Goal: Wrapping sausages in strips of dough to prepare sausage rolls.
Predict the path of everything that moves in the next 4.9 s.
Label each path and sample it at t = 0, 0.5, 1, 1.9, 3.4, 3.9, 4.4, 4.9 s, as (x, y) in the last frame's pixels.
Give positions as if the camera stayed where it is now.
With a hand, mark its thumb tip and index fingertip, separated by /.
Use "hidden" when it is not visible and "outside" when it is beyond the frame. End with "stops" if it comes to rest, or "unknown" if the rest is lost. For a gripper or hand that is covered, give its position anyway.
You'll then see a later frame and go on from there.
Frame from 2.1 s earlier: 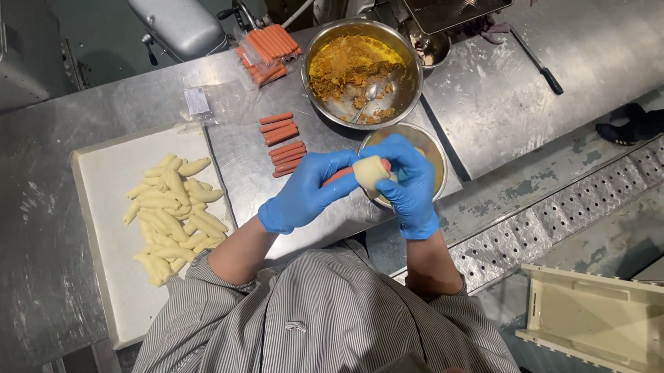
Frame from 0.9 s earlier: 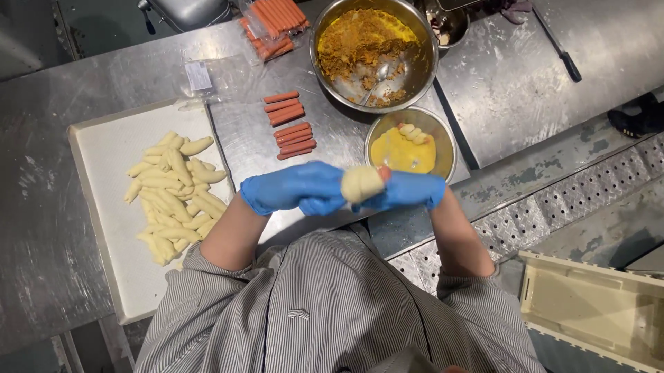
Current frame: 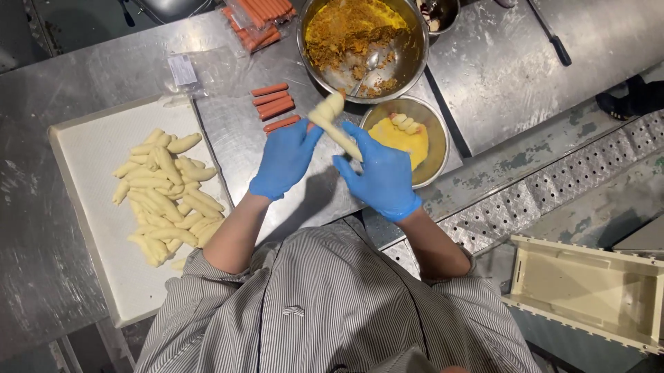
dough-wrapped sausage: (327, 111) (366, 170) (364, 172) (342, 147) (369, 142) (381, 155) (377, 151) (385, 169)
left hand: (318, 130)/(311, 134) (333, 175)/(336, 191) (356, 152)/(347, 135) (358, 163)/(360, 161) (396, 151)/(374, 131) (381, 139)/(393, 142) (368, 143)/(380, 145) (370, 166)/(363, 134)
right hand: (336, 155)/(346, 127) (375, 176)/(363, 198) (370, 159)/(363, 149) (374, 159)/(377, 144) (365, 158)/(391, 141) (387, 140)/(390, 142) (377, 146)/(362, 120) (412, 163)/(386, 145)

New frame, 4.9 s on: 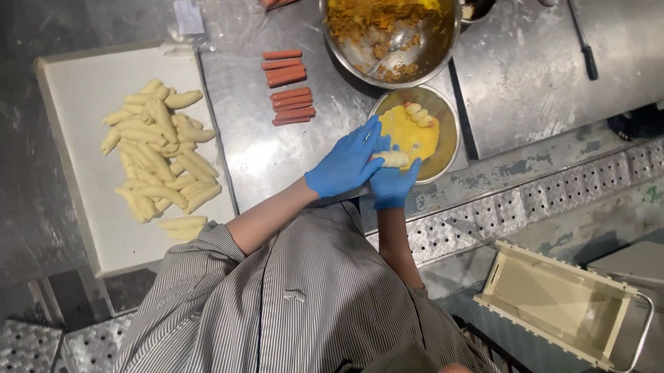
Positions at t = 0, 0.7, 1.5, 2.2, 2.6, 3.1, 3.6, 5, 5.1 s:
dough-wrapped sausage: (391, 160) (399, 112) (410, 118) (399, 129) (405, 125) (403, 129) (413, 130) (367, 127) (367, 127)
strip of dough: hidden hidden hidden hidden hidden hidden hidden (174, 142) (188, 149)
left hand: (380, 159)/(377, 125) (321, 169)/(318, 156) (408, 128)/(409, 114) (390, 141)/(393, 130) (392, 130)/(400, 120) (394, 128)/(396, 122) (405, 129)/(412, 108) (182, 141)/(173, 136) (200, 145)/(179, 135)
right hand: (420, 157)/(395, 135) (434, 114)/(441, 106) (431, 106)/(419, 109) (396, 143)/(404, 120) (398, 148)/(398, 132) (392, 135)/(395, 131) (409, 139)/(427, 112) (347, 169)/(351, 150) (334, 168)/(340, 145)

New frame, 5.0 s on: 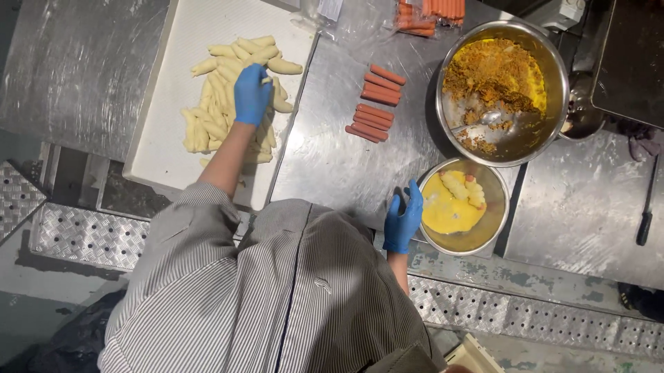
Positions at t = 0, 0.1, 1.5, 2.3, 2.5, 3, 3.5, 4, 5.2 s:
strip of dough: (266, 80) (283, 96) (398, 202) (422, 206) (429, 192) (432, 203) (428, 166) (416, 182) (394, 164)
sausage: (362, 135) (362, 135) (362, 119) (430, 183) (430, 184) (417, 192) (427, 149) (397, 190) (386, 157)
left hand: (272, 83)/(268, 75) (294, 99)/(284, 79) (377, 125)/(376, 121) (412, 196)/(447, 186) (418, 189)/(443, 171) (413, 206)/(433, 197) (421, 143)/(424, 164) (396, 197)/(379, 206) (383, 174)/(368, 172)
right hand: (397, 195)/(412, 182) (389, 188)/(408, 173) (397, 199)/(392, 197) (438, 195)/(435, 204) (428, 205)/(428, 209) (438, 210)/(444, 194) (427, 210)/(388, 202) (424, 181)/(417, 180) (377, 180)/(396, 162)

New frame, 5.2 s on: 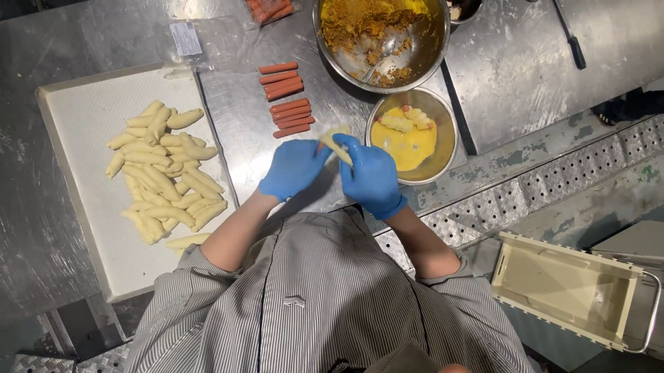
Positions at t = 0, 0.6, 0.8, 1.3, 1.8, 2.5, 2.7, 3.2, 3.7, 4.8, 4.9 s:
strip of dough: (335, 143) (368, 189) (348, 187) (343, 183) (348, 155) (366, 161) (372, 162) (378, 160) (377, 163) (389, 137) (389, 137)
sausage: (328, 142) (366, 189) (347, 178) (346, 180) (355, 152) (371, 154) (376, 154) (384, 153) (382, 159) (391, 137) (391, 137)
left hand: (333, 157)/(322, 163) (340, 177)/(345, 189) (346, 186)/(331, 179) (351, 178)/(358, 185) (363, 169)/(372, 160) (390, 170)/(390, 146) (396, 174)/(391, 154) (396, 171)/(395, 152) (396, 185)/(401, 169) (350, 154)/(347, 157) (333, 158)/(331, 161)
right hand: (329, 166)/(334, 141) (358, 176)/(357, 186) (347, 172)/(341, 174) (358, 174)/(359, 159) (379, 162)/(381, 150) (387, 163)/(394, 156) (387, 163)/(396, 159) (389, 164)/(397, 161) (393, 163)/(409, 156) (476, 268)/(482, 273) (502, 347)/(504, 331)

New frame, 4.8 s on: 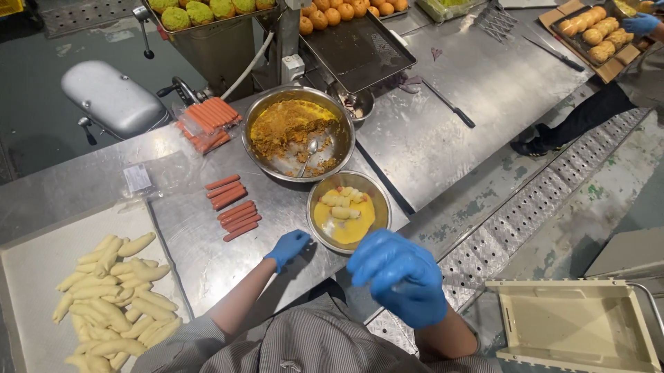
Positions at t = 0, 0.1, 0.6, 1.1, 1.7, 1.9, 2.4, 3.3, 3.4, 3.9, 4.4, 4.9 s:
strip of dough: (108, 256) (108, 256) (108, 256) (108, 256) (107, 257) (99, 246) (227, 243) (251, 261) (259, 257) (283, 244) (297, 210) (292, 205)
sausage: (241, 231) (241, 231) (241, 231) (241, 231) (241, 231) (241, 231) (241, 231) (241, 231) (241, 231) (230, 228) (285, 193) (298, 200)
left hand: (309, 235)/(308, 238) (295, 243)/(295, 247) (265, 261)/(267, 263) (231, 265)/(238, 265) (119, 258)/(109, 262) (101, 244)/(100, 242) (237, 246)/(230, 229) (227, 214)/(224, 241) (265, 222)/(265, 247) (240, 228)/(237, 229) (287, 201)/(285, 178) (291, 215)/(292, 190)
right hand: (373, 280)/(379, 283) (388, 331)/(397, 322) (344, 363)/(348, 338) (240, 319)/(213, 311) (249, 258)/(241, 251) (252, 256)/(244, 248) (230, 248)/(221, 232) (253, 274)/(258, 258) (257, 273)/(263, 252) (284, 251)/(280, 253) (301, 214)/(306, 207) (306, 212)/(308, 217)

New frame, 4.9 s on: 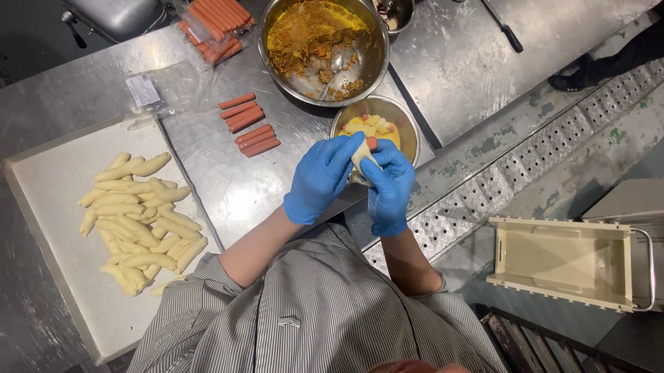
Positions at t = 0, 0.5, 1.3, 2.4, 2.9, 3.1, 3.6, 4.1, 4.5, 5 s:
strip of dough: (362, 156) (361, 172) (365, 237) (365, 225) (372, 166) (382, 178) (381, 238) (355, 225) (334, 196) (347, 168)
sausage: (361, 147) (348, 163) (344, 228) (345, 202) (344, 140) (355, 144) (347, 200) (329, 187) (324, 170) (346, 154)
left hand: (351, 162)/(359, 136) (350, 169)/(353, 163) (339, 226)/(349, 223) (324, 210)/(333, 213) (330, 164)/(332, 149) (334, 160)/(350, 157) (360, 209)/(340, 151) (323, 194)/(340, 193) (334, 184)/(333, 178) (353, 164)/(354, 142)
right hand: (369, 162)/(370, 167) (365, 168)/(366, 153) (354, 175)/(357, 191) (348, 204)/(331, 185) (350, 171)/(346, 184) (354, 177)/(349, 202) (341, 189)/(333, 180) (345, 185)/(344, 171) (347, 190)/(342, 174) (352, 169)/(359, 158)

